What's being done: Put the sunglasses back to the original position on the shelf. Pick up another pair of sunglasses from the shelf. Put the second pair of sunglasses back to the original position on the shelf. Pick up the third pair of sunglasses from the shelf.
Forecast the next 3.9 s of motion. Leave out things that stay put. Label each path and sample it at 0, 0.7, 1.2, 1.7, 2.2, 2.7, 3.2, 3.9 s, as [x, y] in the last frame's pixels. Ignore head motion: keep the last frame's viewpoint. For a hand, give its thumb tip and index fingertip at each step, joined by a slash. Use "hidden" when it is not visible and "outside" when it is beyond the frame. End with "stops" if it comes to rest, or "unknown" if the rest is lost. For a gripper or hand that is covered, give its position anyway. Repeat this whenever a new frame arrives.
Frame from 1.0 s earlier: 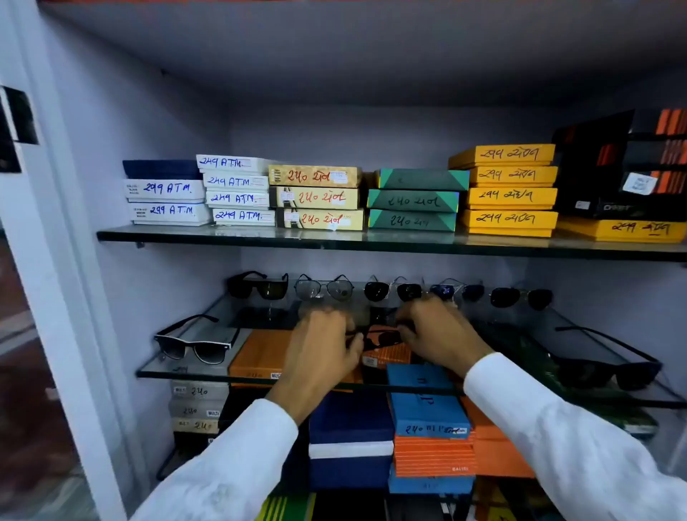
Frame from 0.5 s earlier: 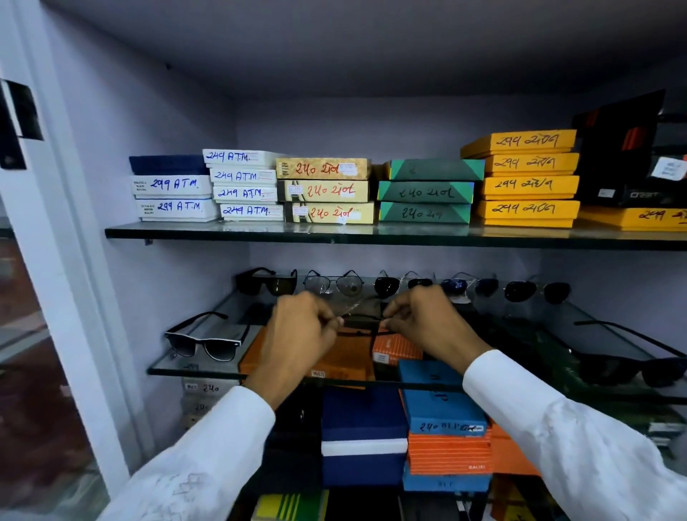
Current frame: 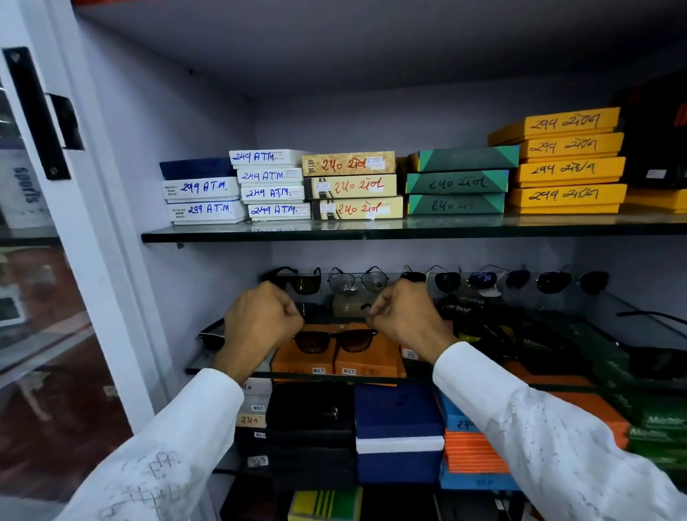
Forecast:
brown-lens sunglasses: [335, 339] [322, 345] stops
dark-framed brown-lens sunglasses: hidden [453, 307] [465, 307] [455, 305] [450, 310] [437, 338] [434, 345] [447, 345]
black sunglasses: hidden hidden hidden hidden hidden [453, 306] [453, 306] [520, 302]
left hand: [294, 319]/[298, 320] [419, 303]/[413, 308] [458, 296]/[453, 324] [447, 292]/[445, 298] [435, 309]/[436, 297] [403, 304]/[395, 299] [403, 314]/[392, 314] [502, 291]/[489, 286]
right hand: [371, 320]/[370, 320] [471, 315]/[491, 310] [465, 326]/[478, 327] [473, 289]/[465, 269] [460, 302]/[452, 294] [477, 316]/[477, 312] [476, 303]/[481, 311] [536, 302]/[527, 290]

